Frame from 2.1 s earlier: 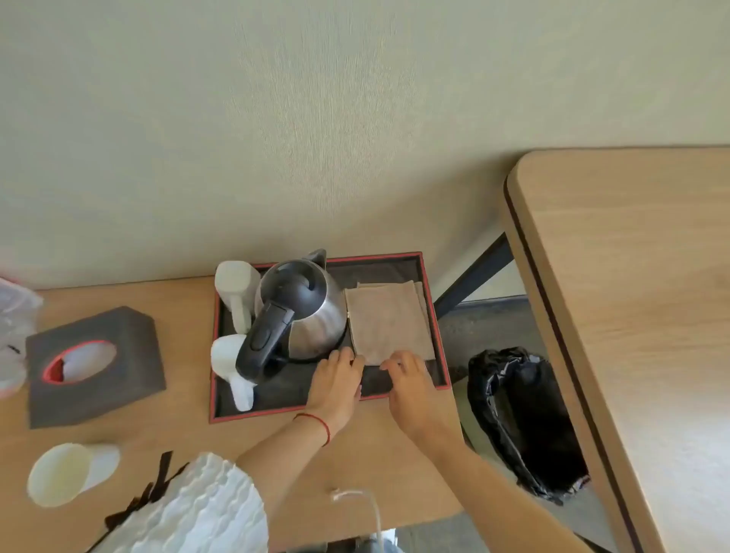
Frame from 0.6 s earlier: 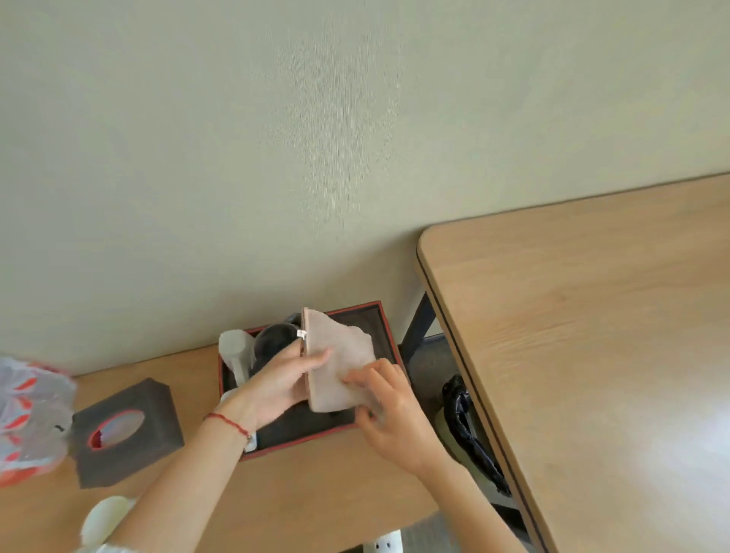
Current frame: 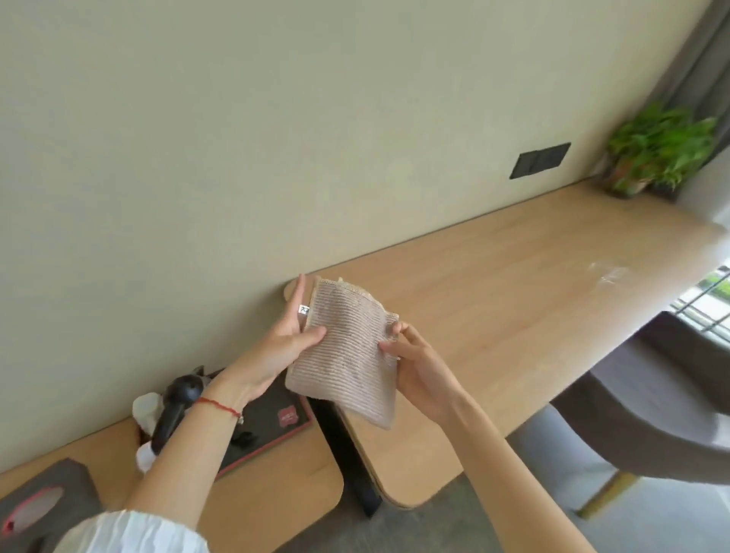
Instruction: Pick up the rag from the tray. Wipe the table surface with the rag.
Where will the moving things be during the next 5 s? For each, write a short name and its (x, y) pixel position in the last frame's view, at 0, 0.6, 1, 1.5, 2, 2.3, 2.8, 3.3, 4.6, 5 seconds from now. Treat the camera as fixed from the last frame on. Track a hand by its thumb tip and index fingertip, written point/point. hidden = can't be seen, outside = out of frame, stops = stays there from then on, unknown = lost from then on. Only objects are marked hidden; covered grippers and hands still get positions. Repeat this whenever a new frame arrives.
beige ribbed rag: (346, 351) (551, 335) (606, 295) (601, 305) (598, 298) (628, 293) (597, 289) (585, 249) (641, 268) (579, 274)
left hand: (332, 325)/(312, 269) (538, 338)/(536, 324) (614, 294)/(603, 274) (604, 304)/(581, 300) (563, 297)/(559, 280) (573, 292)/(557, 283) (570, 292)/(552, 284) (569, 291)/(551, 283) (575, 288)/(548, 290) (577, 288)/(549, 286)
right hand: (377, 344)/(390, 336) (581, 337)/(574, 324) (614, 274)/(624, 254) (599, 292)/(592, 269) (592, 304)/(583, 284) (635, 303)/(622, 285) (599, 301)/(585, 284) (579, 253)/(575, 240) (639, 273)/(635, 258) (575, 279)/(565, 265)

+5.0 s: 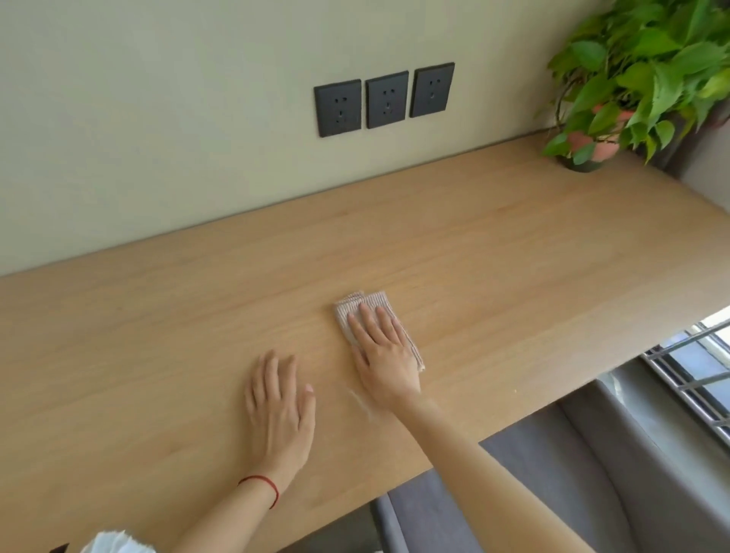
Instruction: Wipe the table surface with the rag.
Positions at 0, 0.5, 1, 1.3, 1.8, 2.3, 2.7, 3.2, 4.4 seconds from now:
beige ribbed rag: (376, 331) (369, 438) (401, 386) (324, 385) (309, 406) (312, 296) (464, 333) (386, 392) (534, 286)
left hand: (305, 380)/(294, 356) (265, 422)/(260, 390) (264, 428)/(253, 390) (267, 424)/(257, 385) (260, 428)/(260, 401) (255, 424)/(253, 386) (258, 424)/(245, 386) (264, 425)/(247, 391) (332, 390)/(303, 363)
right hand: (354, 344)/(351, 313) (334, 441)/(359, 403) (377, 384)/(399, 352) (300, 403)/(299, 367) (288, 439)/(279, 400) (290, 305)/(293, 278) (455, 347)/(446, 315) (362, 415)/(357, 376) (513, 290)/(516, 265)

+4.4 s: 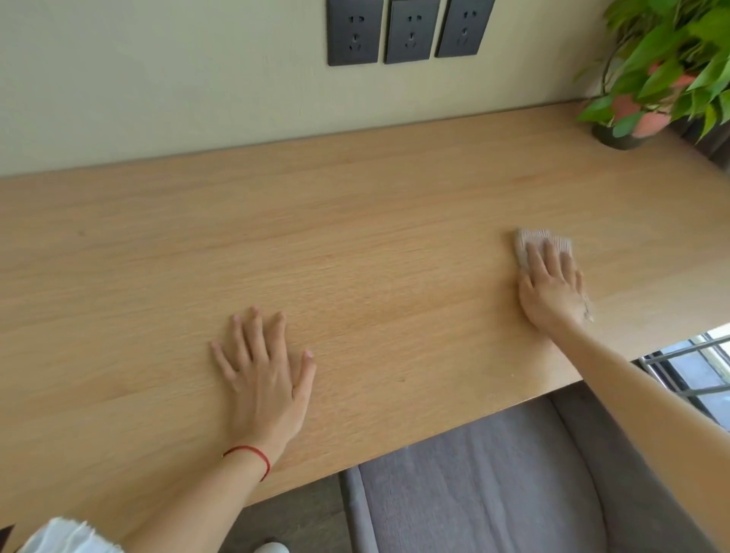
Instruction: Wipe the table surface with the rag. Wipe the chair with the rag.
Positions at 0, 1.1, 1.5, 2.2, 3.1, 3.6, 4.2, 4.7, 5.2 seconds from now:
beige ribbed rag: (550, 265) (407, 367) (556, 428) (466, 535) (419, 462) (406, 465) (442, 439) (430, 443) (413, 436)
left hand: (307, 349)/(279, 317) (274, 348)/(242, 332) (276, 356)/(249, 332) (370, 500)/(375, 480) (363, 484)/(333, 456) stops
right hand: (525, 267)/(533, 239) (383, 387)/(376, 347) (575, 435)/(549, 409) (468, 516)/(477, 505) (417, 467)/(402, 439) (407, 468)/(390, 442) (442, 444)/(429, 417) (426, 450)/(420, 418) (407, 442)/(401, 414)

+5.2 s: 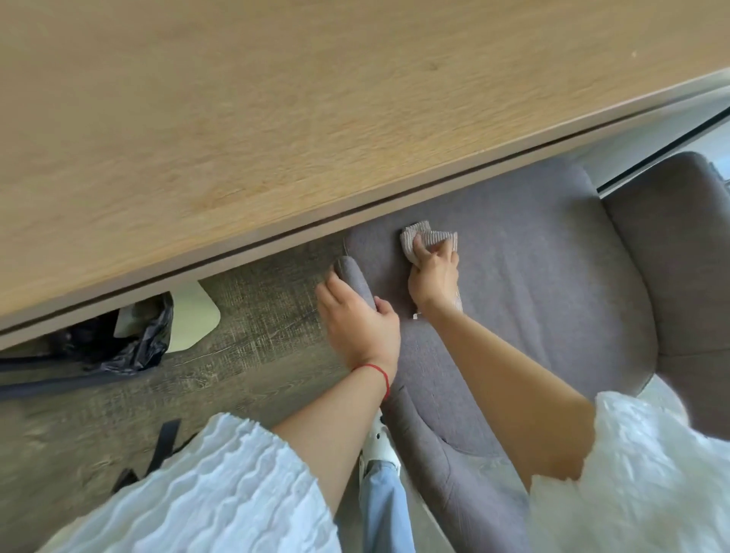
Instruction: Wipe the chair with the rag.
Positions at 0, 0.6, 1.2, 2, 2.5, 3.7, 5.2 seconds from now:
beige ribbed rag: (432, 258) (419, 303) (454, 308) outside outside outside outside
left hand: (375, 298)/(333, 272) (372, 299)/(332, 272) (380, 303)/(338, 280) outside outside outside outside
right hand: (424, 264)/(416, 236) (420, 309)/(400, 283) (471, 313)/(452, 286) unknown

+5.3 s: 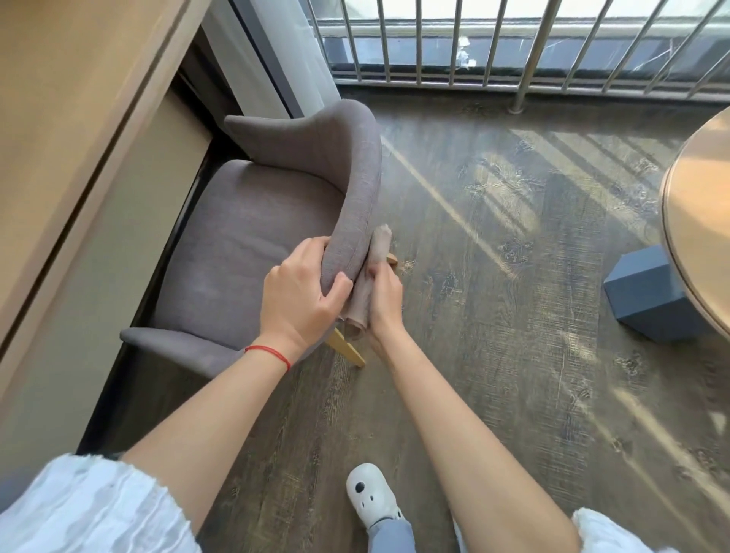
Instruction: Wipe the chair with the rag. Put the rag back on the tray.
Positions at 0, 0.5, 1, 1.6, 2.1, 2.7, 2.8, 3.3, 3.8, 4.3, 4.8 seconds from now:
beige ribbed rag: (368, 277) (373, 283) (377, 181) (373, 282) (383, 193) (411, 180) (379, 165) outside outside hidden outside
left hand: (342, 270)/(335, 245) (343, 267)/(336, 240) (345, 264)/(336, 240) (344, 265)/(336, 240) (339, 259)/(331, 232) (336, 258)/(331, 236) (330, 256)/(327, 239) unknown
right hand: (375, 267)/(360, 277) (370, 276)/(356, 274) (383, 189)/(363, 181) (369, 281)/(358, 265) (381, 203)/(363, 204) (421, 176)/(396, 169) (386, 162)/(357, 127) outside unknown

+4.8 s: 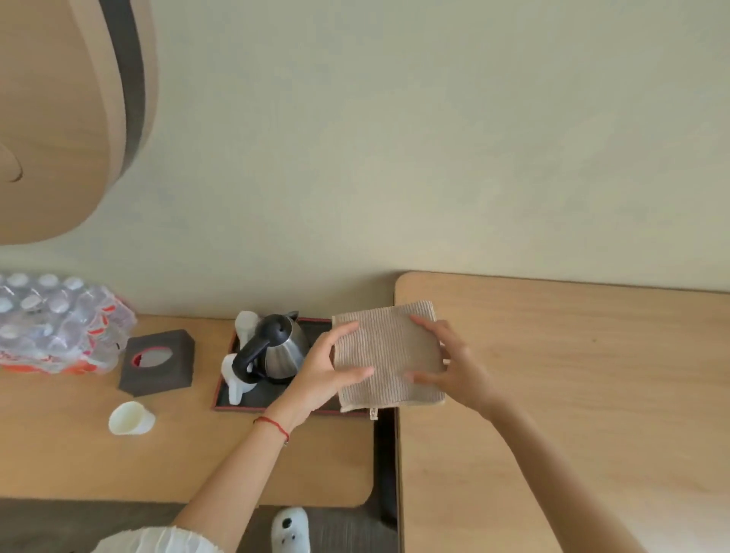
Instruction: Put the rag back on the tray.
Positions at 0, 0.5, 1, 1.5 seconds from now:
beige ribbed rag: (388, 356) (328, 378) (338, 364) (338, 365)
left hand: (371, 365)/(363, 325) (307, 373)/(315, 344) (318, 360)/(325, 341) (323, 366)/(324, 347)
right hand: (407, 376)/(411, 321) (346, 385)/(351, 353) (353, 374)/(356, 346) (357, 376)/(355, 347)

